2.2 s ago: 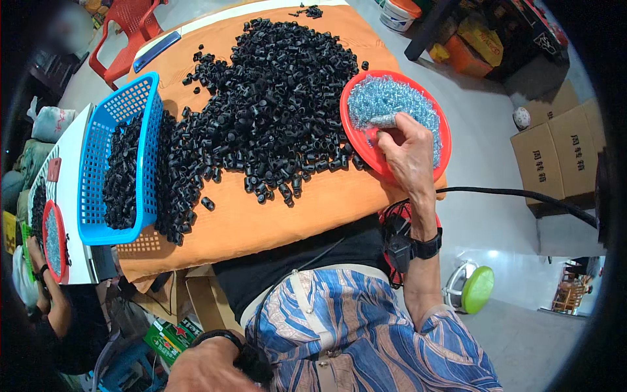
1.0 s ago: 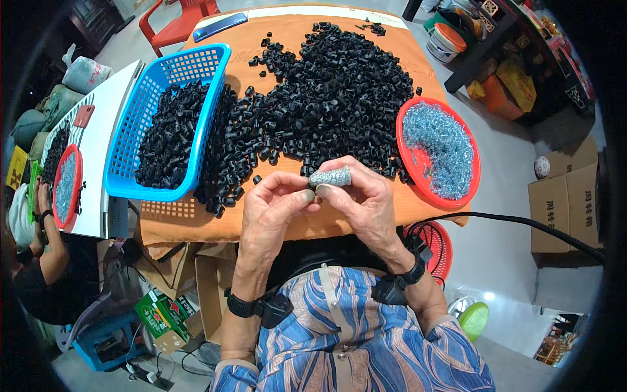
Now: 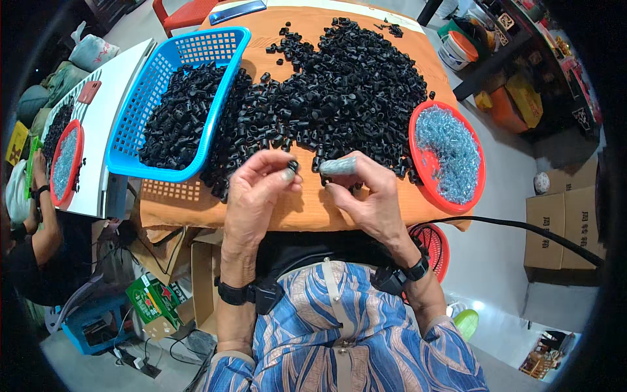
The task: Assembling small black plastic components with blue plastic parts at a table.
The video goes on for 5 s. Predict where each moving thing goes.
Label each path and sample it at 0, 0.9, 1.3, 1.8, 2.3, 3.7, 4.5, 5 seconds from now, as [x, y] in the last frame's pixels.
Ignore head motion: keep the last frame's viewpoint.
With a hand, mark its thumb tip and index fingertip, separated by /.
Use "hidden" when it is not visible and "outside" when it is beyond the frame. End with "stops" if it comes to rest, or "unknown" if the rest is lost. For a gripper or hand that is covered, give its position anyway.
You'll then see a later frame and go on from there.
small black plastic cap: [293, 166] [313, 174] [333, 183] [335, 182] [334, 182] [323, 181] hidden hidden
left hand: [286, 173]/[291, 158] [308, 181]/[313, 170] [325, 188]/[324, 177] [330, 190]/[328, 178] [328, 189]/[330, 180] [310, 177]/[316, 176] [175, 118]/[168, 109] [319, 177]/[323, 168]
right hand: [334, 190]/[328, 176] [349, 182]/[344, 169] [351, 177]/[348, 170] [348, 178]/[346, 171] [346, 180]/[347, 175] [321, 194]/[332, 177] [361, 180]/[360, 171] [415, 167]/[416, 158]

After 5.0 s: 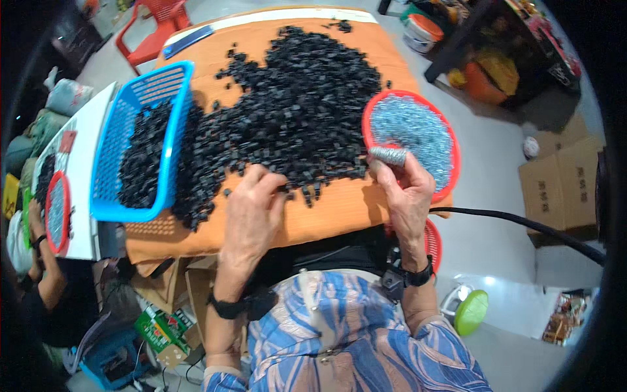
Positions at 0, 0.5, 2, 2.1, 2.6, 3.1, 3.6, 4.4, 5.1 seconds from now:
small black plastic cap: hidden [279, 193] [249, 189] [256, 191] [280, 195] [278, 195] [276, 199] [252, 189] [260, 189]
left hand: [279, 192]/[279, 183] [276, 199]/[272, 195] [241, 197]/[240, 189] [248, 197]/[248, 188] [271, 203]/[271, 191] [273, 203]/[271, 193] [273, 205]/[272, 193] [245, 197]/[247, 185] [255, 196]/[257, 183]
right hand: [374, 165]/[373, 156] [402, 158]/[398, 155] [388, 162]/[391, 161] [388, 158]/[389, 155] [289, 187]/[286, 178] [288, 191]/[287, 186] [291, 199]/[286, 191] [285, 185]/[284, 181] [283, 190]/[282, 179]

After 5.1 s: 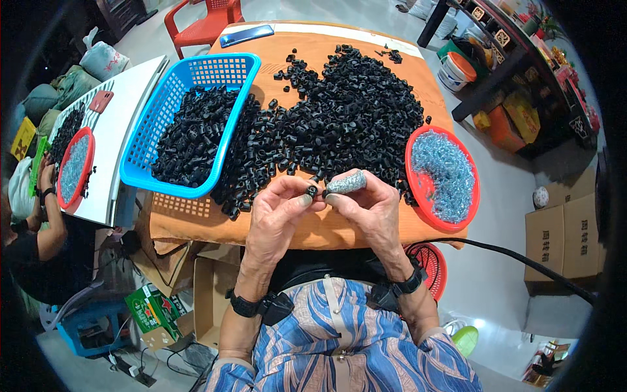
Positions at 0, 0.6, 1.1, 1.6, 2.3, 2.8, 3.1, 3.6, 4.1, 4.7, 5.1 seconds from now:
small black plastic cap: [312, 191] [306, 192] [311, 193] [327, 201] [326, 200] [324, 199] [318, 198] [318, 197] [318, 193] stops
left hand: [305, 197]/[309, 185] [299, 197]/[304, 188] [305, 200]/[308, 190] [320, 206]/[322, 197] [321, 205]/[323, 196] [320, 205]/[321, 197] [312, 203]/[313, 197] [314, 198]/[314, 192] [312, 196]/[314, 189] stops
right hand: [332, 196]/[333, 186] [328, 207]/[327, 194] [335, 206]/[335, 198] [342, 196]/[340, 187] [338, 200]/[337, 190] [332, 205]/[334, 193] [315, 220]/[327, 190] [317, 208]/[325, 190] [315, 203]/[325, 184] stops

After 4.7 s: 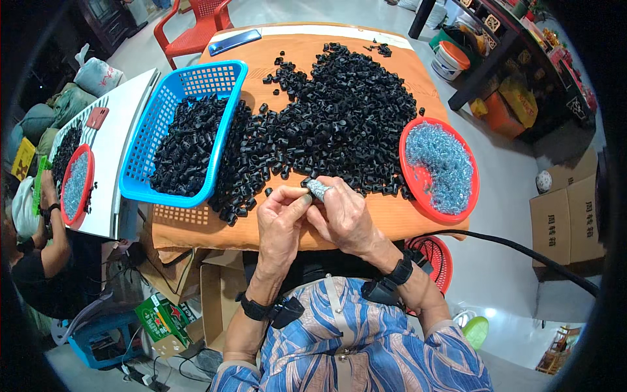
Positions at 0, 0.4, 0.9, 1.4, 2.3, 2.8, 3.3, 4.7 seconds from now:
small black plastic cap: [312, 196] [310, 192] [319, 197] [316, 193] [315, 194] [321, 200] [229, 154] hidden
left hand: [306, 197]/[307, 193] [304, 194]/[305, 189] [312, 200]/[315, 191] [309, 194]/[312, 186] [302, 194]/[308, 186] [310, 198]/[312, 193] [223, 162]/[220, 150] [301, 187]/[305, 177]
right hand: [313, 207]/[320, 191] [312, 202]/[319, 188] [319, 207]/[325, 188] [314, 204]/[323, 186] [315, 204]/[324, 186] [320, 209]/[332, 199] [356, 223]/[359, 214] [394, 203]/[395, 194]

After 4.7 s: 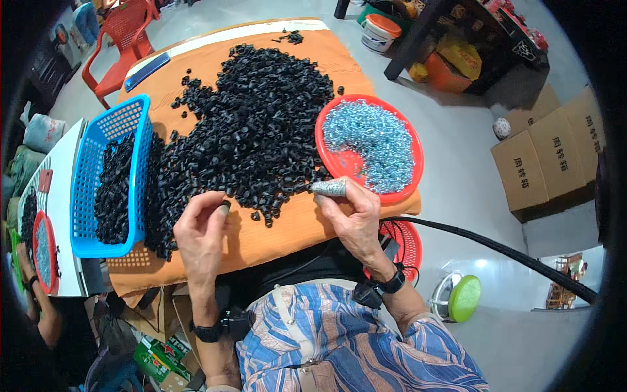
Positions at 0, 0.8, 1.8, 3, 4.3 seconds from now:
small black plastic cap: [225, 203] [230, 220] [246, 215] [228, 210] [216, 216]
left hand: [221, 207]/[223, 195] [230, 228]/[227, 212] [238, 223]/[237, 213] [223, 219]/[222, 206] [213, 224]/[211, 211]
right hand: [322, 198]/[320, 189] [360, 163]/[363, 163] [253, 200]/[248, 195] [269, 215]/[269, 208] outside/[238, 387]

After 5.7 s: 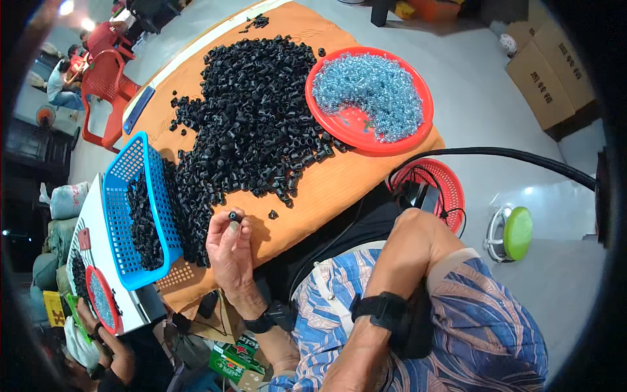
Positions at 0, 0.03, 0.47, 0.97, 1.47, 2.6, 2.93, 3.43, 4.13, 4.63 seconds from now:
small black plastic cap: [234, 217] [231, 222] [223, 222] [224, 223] [224, 222] [234, 218] [236, 217] [248, 213] stops
left hand: [227, 229]/[220, 217] [225, 229]/[218, 217] [223, 230]/[219, 219] [223, 232]/[218, 220] [223, 233]/[219, 220] [231, 228]/[228, 216] [234, 227]/[231, 216] [246, 221]/[243, 211] [248, 219]/[247, 209] [251, 218]/[249, 206]
right hand: outside outside outside outside outside/[268, 383] [276, 221]/[268, 216] [267, 220]/[258, 215] [252, 199]/[248, 194] [251, 205]/[247, 196] [250, 206]/[249, 200]

